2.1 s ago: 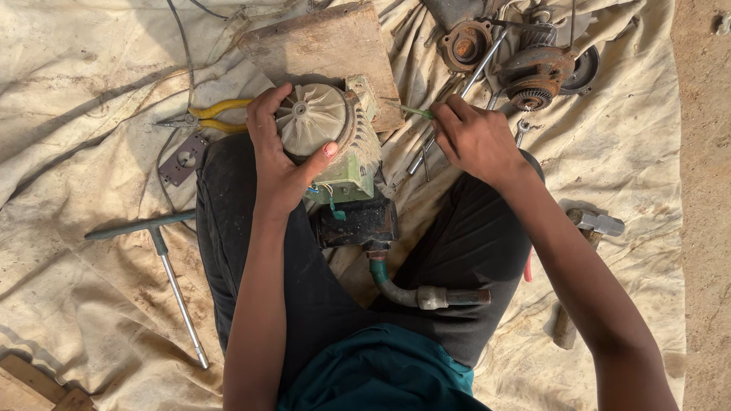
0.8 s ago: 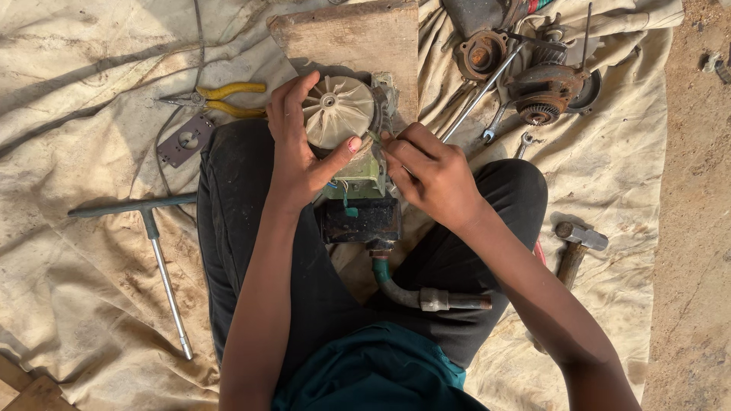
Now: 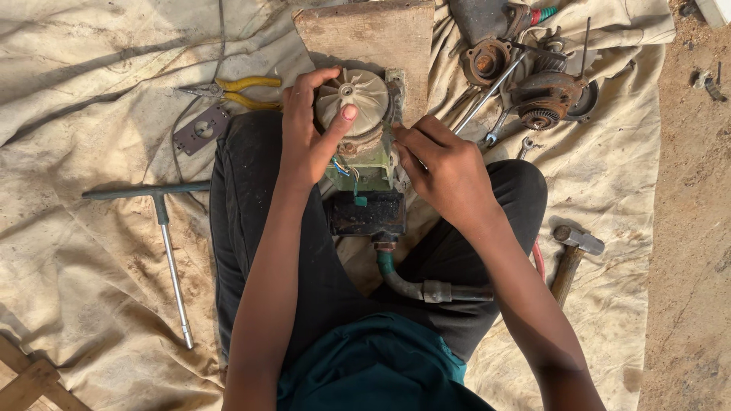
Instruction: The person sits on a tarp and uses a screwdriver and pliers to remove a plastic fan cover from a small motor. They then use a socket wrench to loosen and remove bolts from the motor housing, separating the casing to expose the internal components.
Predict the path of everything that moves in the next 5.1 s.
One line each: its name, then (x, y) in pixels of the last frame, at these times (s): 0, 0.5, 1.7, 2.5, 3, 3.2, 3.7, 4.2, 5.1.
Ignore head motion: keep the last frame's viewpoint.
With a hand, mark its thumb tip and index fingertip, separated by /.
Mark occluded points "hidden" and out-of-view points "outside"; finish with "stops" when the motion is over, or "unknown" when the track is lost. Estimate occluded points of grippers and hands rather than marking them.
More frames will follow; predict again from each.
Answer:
green electric motor on wooden base: (360, 123) (359, 126) (361, 123) (362, 125) (350, 130) (348, 127) (371, 133) (381, 130) (383, 125)
green screwdriver: (412, 156) (405, 166) (473, 150) (441, 121) stops
wooden-handled hammer: (565, 274) (565, 274) (565, 274) (565, 274) (567, 271) (564, 272) (627, 229) (408, 50) outside
left hand: (358, 114)/(333, 75) (331, 92)/(327, 83) (256, 91)/(295, 78) (351, 116)/(328, 72) (272, 67)/(272, 48) (256, 9)/outside (305, 0)/(329, 2) outside outside/(389, 6)
right hand: (400, 151)/(392, 129) (398, 157)/(393, 144) (474, 148)/(479, 140) (473, 144)/(479, 136) (554, 254)/(582, 266) (550, 266)/(570, 282) (588, 234)/(592, 242) (448, 101)/(451, 69) (490, 1)/outside

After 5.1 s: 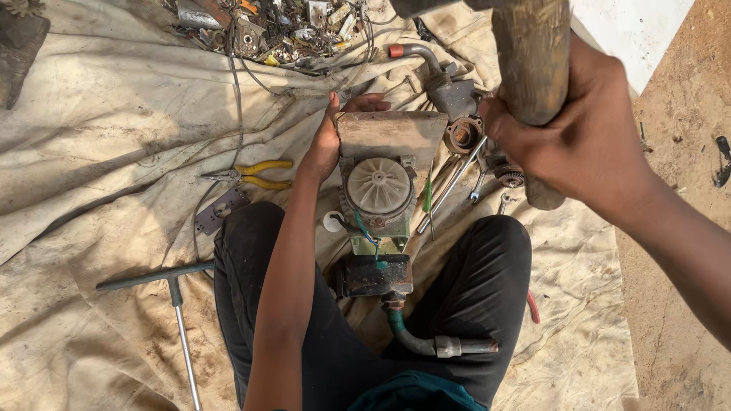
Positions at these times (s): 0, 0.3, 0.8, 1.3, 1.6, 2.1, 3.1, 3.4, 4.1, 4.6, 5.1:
green electric motor on wooden base: (380, 194) (381, 192) (369, 183) (356, 172) (353, 179) (354, 180) (374, 129) (376, 127) (377, 189) (394, 209) (373, 215)
metal pump head with bent pipe: (383, 283) (383, 283) (383, 283) (381, 277) (383, 278) (378, 278) (409, 214) (408, 207) (449, 262) (491, 259) (464, 271)
wooden-handled hammer: (531, 63) (525, 195) (558, 343) (556, 371) stops
left hand: (329, 92)/(380, 100) (329, 86)/(381, 96) (292, 91)/(314, 99) (323, 227)/(328, 232) (356, 246)/(328, 238) (364, 246)/(342, 231) (294, 183)/(313, 190) (281, 195)/(302, 216) (330, 228)/(333, 267) (530, 265)/(506, 290) (307, 194)/(317, 190)
right hand: (479, 124)/(485, 91) (516, 226)/(523, 220) (525, 329)/(524, 335) (467, 334)/(478, 311) (408, 343)/(417, 316) (403, 344)/(409, 324) (492, 204)/(553, 176) (512, 200)/(481, 167) (583, 208)/(561, 233) (552, 216)/(550, 230) (546, 221)/(545, 232)

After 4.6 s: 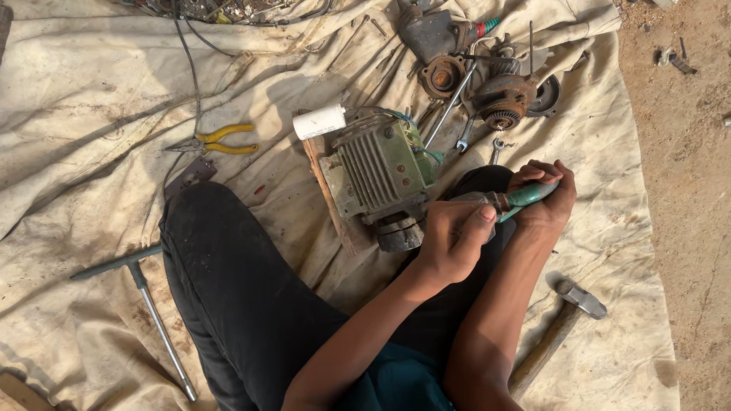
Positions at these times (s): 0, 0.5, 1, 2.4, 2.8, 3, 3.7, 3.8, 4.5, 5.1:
green electric motor on wooden base: (380, 169) (366, 178) (367, 184) (306, 207) (307, 187) (306, 176) (299, 172) (294, 171) (308, 175) (310, 175)
metal pump head with bent pipe: (476, 212) (462, 228) (464, 228) (407, 223) (405, 212) (406, 208) (399, 211) stops
steel T-handle socket wrench: (450, 103) (450, 103) (450, 103) (450, 103) (450, 103) (450, 103) (450, 103) (450, 103) (443, 116) (496, 86)
left hand: (493, 209)/(473, 240) (288, 160)/(305, 157) (284, 103)/(304, 125) (184, 133)/(214, 159) (186, 118)/(212, 138) (188, 103)/(210, 122) (189, 90)/(208, 111) (188, 92)/(204, 111) (192, 93)/(213, 119) (178, 104)/(199, 95)
right hand: (561, 162)/(558, 178) (551, 168)/(550, 181) (557, 172)/(549, 187) (476, 149)/(476, 166) (464, 139)/(443, 144) (457, 133)/(442, 140) (523, 256)/(543, 259) (511, 270)/(533, 266) (436, 114)/(447, 122) (530, 62)/(523, 64)

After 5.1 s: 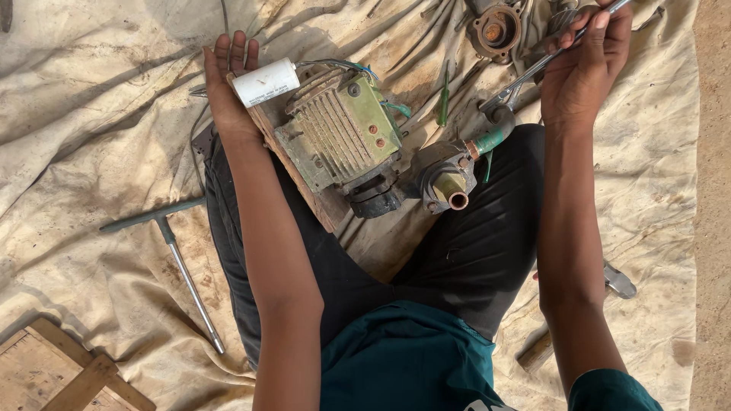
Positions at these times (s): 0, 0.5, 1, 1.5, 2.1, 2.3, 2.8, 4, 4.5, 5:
steel T-handle socket wrench: (577, 37) (609, 144) (621, 258) (725, 279) (705, 290) (699, 300) (705, 306) (648, 185) (636, 270) (578, 313)
left hand: (203, 48)/(226, 39) (274, 103)/(274, 97) (327, 110)/(326, 109) (426, 161)/(422, 147) (418, 153)/(418, 145) (441, 143)/(451, 137) (459, 162)/(476, 143) (261, 62)/(262, 50) (305, 73)/(274, 49) (270, 69)/(243, 56)
right hand: (604, 13)/(594, 15) (680, 88)/(596, 68) (717, 192)/(643, 142) (720, 196)/(643, 128) (611, 190)/(505, 134) (581, 197)/(486, 142) (569, 205)/(470, 176) outside (664, 251)/(663, 241) (516, 247)/(537, 248)

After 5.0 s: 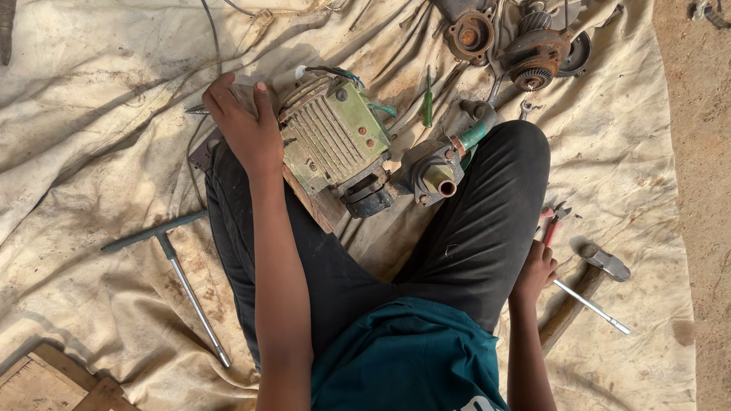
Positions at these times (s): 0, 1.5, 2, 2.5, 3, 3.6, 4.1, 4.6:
green electric motor on wooden base: (331, 137) (329, 141) (325, 147) (327, 149) (321, 142) (320, 145) (315, 146) (310, 142)
left hand: (260, 83)/(234, 73) (259, 97)/(259, 96) (241, 106)/(235, 87) (242, 100)/(239, 102) (237, 95)/(234, 98) (236, 93)/(240, 106) (231, 95)/(234, 97) (227, 89)/(214, 85)
right hand: (511, 240)/(530, 240) (499, 227)/(518, 244) (506, 229)/(522, 246) (513, 226)/(529, 240) (514, 228)/(526, 239) (505, 224)/(528, 240) (503, 225)/(525, 241) (518, 237)/(525, 244)

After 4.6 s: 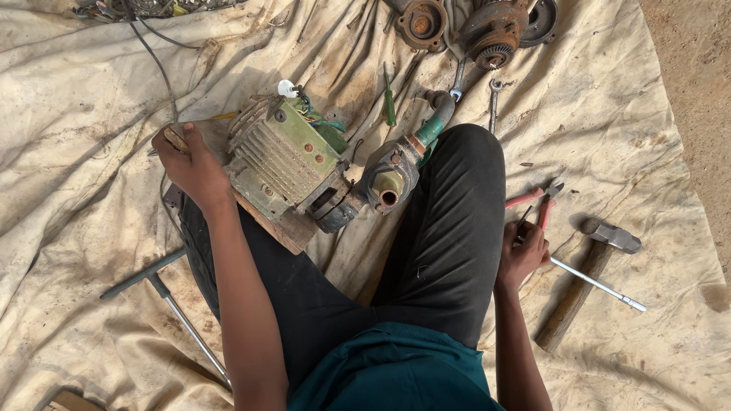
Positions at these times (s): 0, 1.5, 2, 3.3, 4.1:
steel T-handle socket wrench: (580, 275) (552, 223) (515, 244) stops
left hand: (184, 124)/(173, 122) (389, 215)/(387, 158) (402, 207)/(395, 142) (294, 143)/(274, 115) (287, 117)/(280, 114)
right hand: (516, 221)/(525, 226) (645, 315)/(644, 307) (555, 323)/(575, 324) (434, 88)/(434, 91) (435, 85)/(434, 90)

